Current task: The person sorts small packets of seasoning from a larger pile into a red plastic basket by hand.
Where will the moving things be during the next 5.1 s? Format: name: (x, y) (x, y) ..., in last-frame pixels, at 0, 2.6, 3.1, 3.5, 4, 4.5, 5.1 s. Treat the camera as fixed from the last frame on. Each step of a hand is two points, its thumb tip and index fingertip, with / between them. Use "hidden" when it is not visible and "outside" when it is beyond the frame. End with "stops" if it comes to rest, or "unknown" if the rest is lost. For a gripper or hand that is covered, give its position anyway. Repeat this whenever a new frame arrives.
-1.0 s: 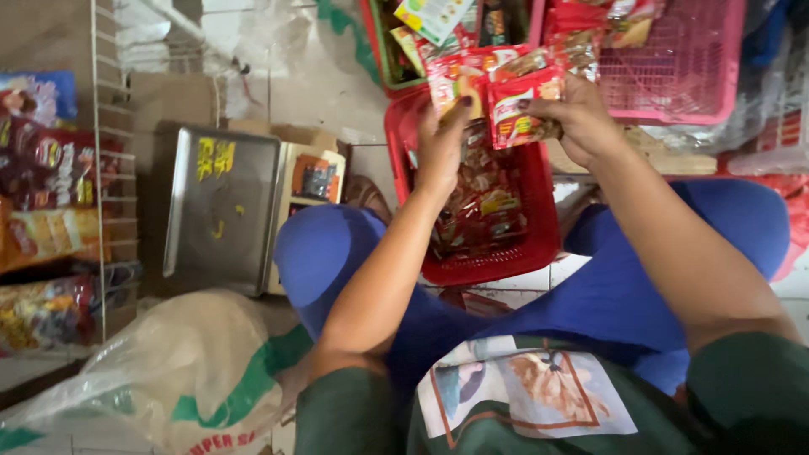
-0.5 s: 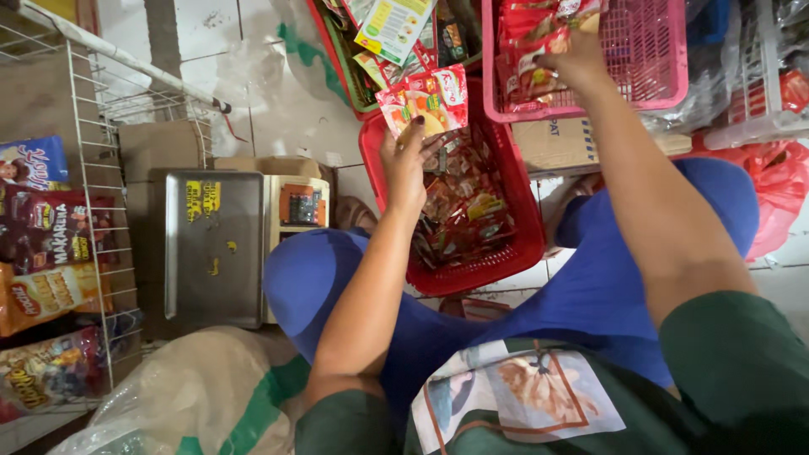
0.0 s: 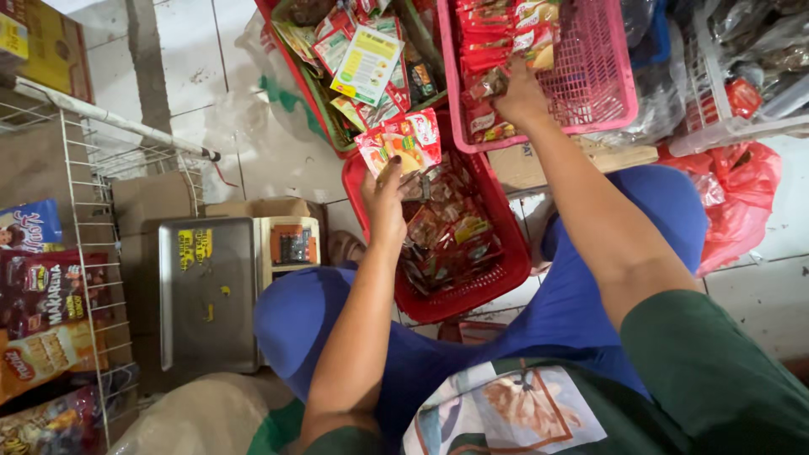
left hand: (395, 162)/(391, 151) (415, 208)/(401, 189) (414, 216)/(401, 200) (415, 222)/(398, 209) (415, 223)/(398, 213) (416, 223)/(399, 214) (448, 185)/(419, 147)
right hand: (497, 101)/(517, 56) (433, 196)/(425, 186) (467, 247)/(459, 242) (471, 267)/(473, 258) (465, 268)/(457, 263) (471, 266)/(471, 260) (454, 190)/(444, 176)

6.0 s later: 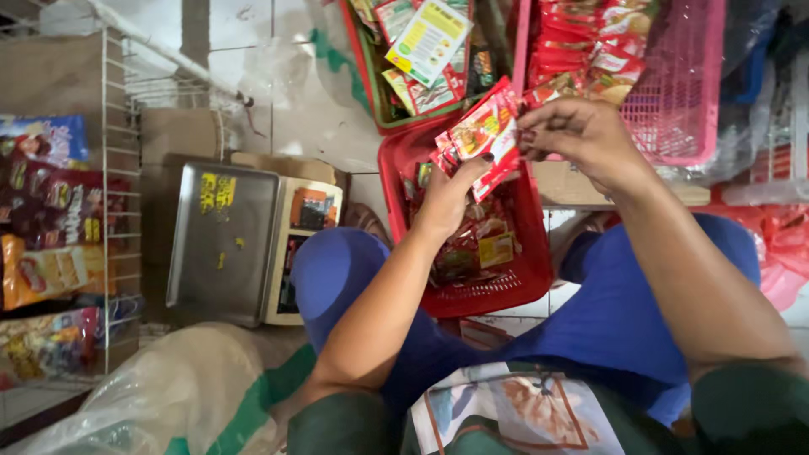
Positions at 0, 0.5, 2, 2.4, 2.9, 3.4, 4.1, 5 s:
stack of red Royco seasoning packets: (478, 142) (475, 144) (457, 142) (460, 142) (453, 143) (465, 147) (472, 147) (451, 156)
red Royco seasoning packet: (488, 126) (503, 122) (531, 100) (534, 100) hidden hidden hidden hidden
red Royco seasoning packet: hidden hidden hidden (483, 133) (493, 124) (561, 100) hidden hidden
red Royco seasoning packet: hidden hidden hidden hidden hidden (478, 150) (488, 145) (490, 128)
left hand: (488, 160)/(492, 134) (473, 154)/(476, 133) (461, 152)/(456, 129) (459, 151)/(454, 129) (463, 154)/(458, 131) (471, 156)/(466, 137) (476, 156)/(474, 138) (466, 151)/(465, 129)
right hand: (536, 134)/(527, 121) (522, 138)/(524, 110) (551, 120)/(551, 88) (560, 111)/(552, 87) (504, 137)/(504, 126) (582, 105)/(584, 82) (500, 162)/(496, 119) (530, 144)/(502, 136)

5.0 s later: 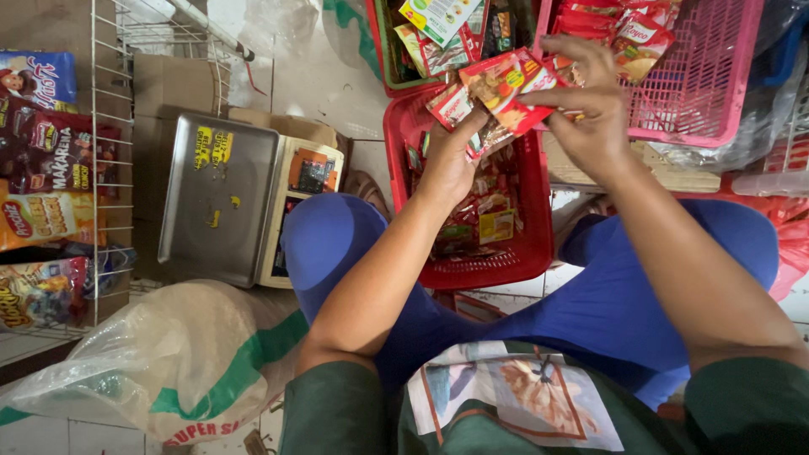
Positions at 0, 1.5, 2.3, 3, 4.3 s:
stack of red Royco seasoning packets: (465, 119) (480, 109) (490, 113) stops
red Royco seasoning packet: (511, 90) (573, 66) hidden hidden hidden
red Royco seasoning packet: hidden (491, 115) (550, 71) (529, 90) (585, 59)
right hand: (554, 111)/(525, 98) (595, 86)/(593, 70) (563, 80)/(582, 56) (562, 112)/(543, 102) (618, 59)/(623, 47)

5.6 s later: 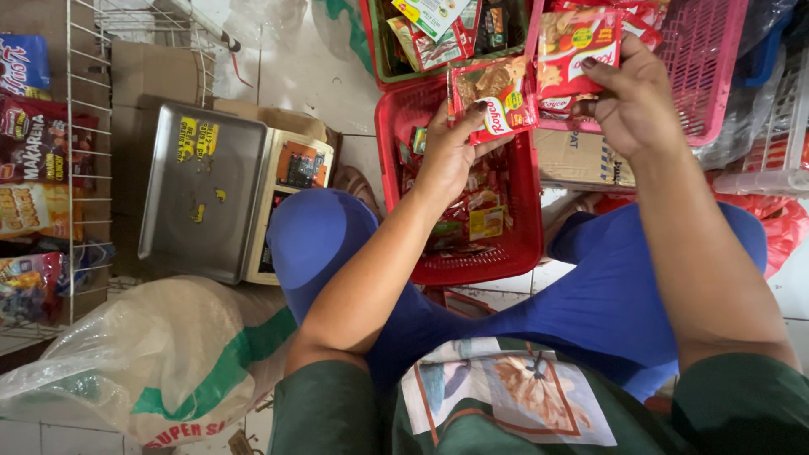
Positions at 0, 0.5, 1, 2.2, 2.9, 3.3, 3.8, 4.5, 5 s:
stack of red Royco seasoning packets: (493, 97) (490, 101) (491, 102) (500, 112) (498, 112) (490, 112) (489, 117) (492, 110) (498, 113)
red Royco seasoning packet: (578, 53) (561, 58) (570, 62) (576, 76) (537, 153) (520, 153) (524, 159) (563, 104) (563, 104)
red Royco seasoning packet: (493, 97) (493, 101) (495, 102) (503, 112) (504, 110) (498, 110) (505, 114) (589, 75) (587, 86)
left hand: (480, 112)/(479, 90) (481, 112)/(477, 96) (481, 114)/(477, 93) (489, 119)/(485, 99) (499, 138)/(498, 110) (494, 131)/(497, 115) (486, 125)/(492, 117) (479, 115)/(480, 104) (484, 117)/(488, 107)
right hand: (588, 68)/(591, 34) (576, 95)/(579, 46) (597, 68)/(592, 46) (593, 58)/(587, 44) (550, 149)/(537, 135) (534, 133)/(515, 120) (534, 143)/(536, 122) (620, 74)/(621, 60) (604, 79)/(609, 55)

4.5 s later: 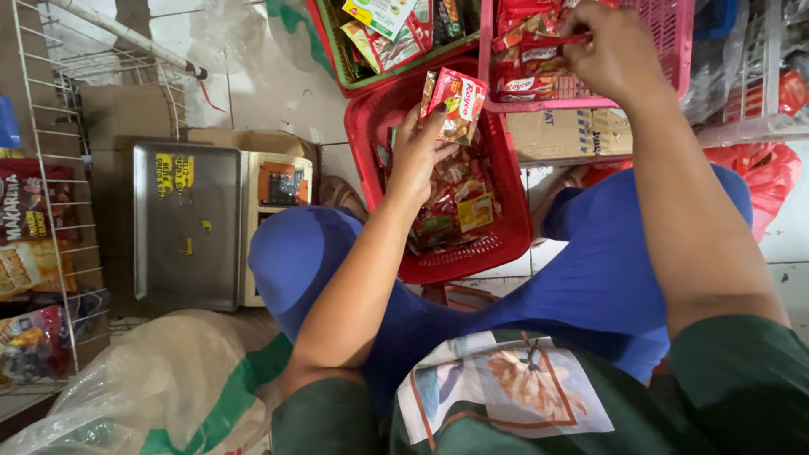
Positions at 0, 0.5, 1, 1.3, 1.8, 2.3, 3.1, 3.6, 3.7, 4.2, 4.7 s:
stack of red Royco seasoning packets: (453, 105) (458, 107) (459, 108) (459, 110) (460, 111) (461, 111) (460, 111) (459, 111) (462, 113) (476, 113) (470, 113)
red Royco seasoning packet: (544, 56) (546, 66) (543, 62) (545, 40) (538, 36) (523, 54) (525, 62) (648, 0) (625, 8) outside (594, 18)
red Royco seasoning packet: (459, 104) (463, 107) (464, 108) (463, 112) (465, 113) (465, 112) (463, 112) (464, 113) (466, 114) (481, 115) (474, 114)
left hand: (440, 112)/(441, 100) (444, 113)/(448, 102) (446, 114)/(448, 103) (446, 116)/(448, 103) (447, 116)/(449, 103) (447, 116)/(448, 103) (446, 117)/(449, 106) (441, 114)/(447, 104) (442, 113)/(449, 104) (448, 111)/(461, 105) (443, 111)/(454, 106)
right hand: (575, 50)/(573, 36) (561, 56)/(563, 32) (563, 53)/(565, 29) (565, 39)/(571, 32) (558, 29)/(554, 30) (548, 53)/(556, 44) (553, 49)/(552, 46) (656, 1)/outside (648, 4)/outside outside (631, 2)/(624, 11)

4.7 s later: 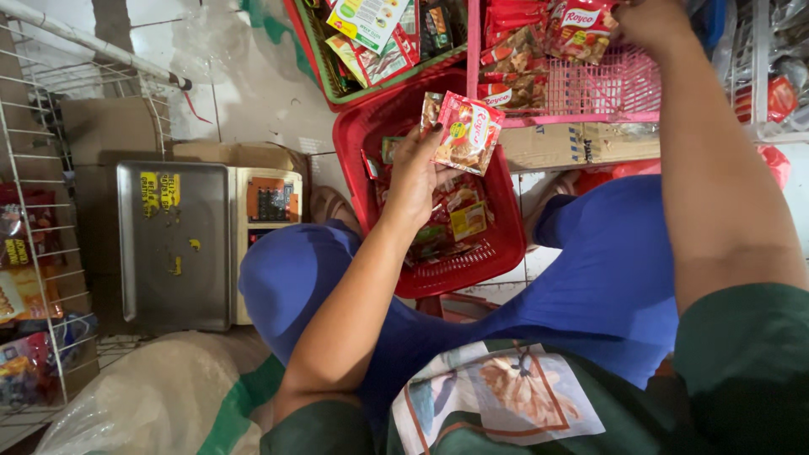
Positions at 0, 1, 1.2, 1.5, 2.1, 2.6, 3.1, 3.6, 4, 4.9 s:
stack of red Royco seasoning packets: (464, 131) (462, 131) (461, 131) (463, 131) (449, 128) (449, 128) (449, 129) (454, 145) (448, 165) hidden
red Royco seasoning packet: (583, 29) (524, 63) (515, 85) hidden hidden hidden hidden hidden hidden hidden
red Royco seasoning packet: (468, 133) (465, 132) (465, 132) (468, 131) (501, 85) (510, 73) (508, 69) (485, 139) (466, 176) (508, 101)
left hand: (437, 131)/(447, 125) (435, 130)/(445, 127) (435, 130)/(444, 126) (435, 130)/(445, 121) (424, 126)/(445, 118) (423, 126)/(445, 118) (425, 128)/(442, 121) (442, 136)/(451, 133) (413, 120)/(450, 122) (477, 150)/(470, 125)
right hand: (619, 13)/(613, 22) (560, 43)/(549, 39) (537, 76)/(526, 68) (511, 86)/(504, 75) (526, 82)/(522, 67) (537, 65)/(536, 57) (542, 65)/(536, 57) (497, 115)/(478, 98) (458, 172)/(447, 139) (510, 103)/(508, 90)

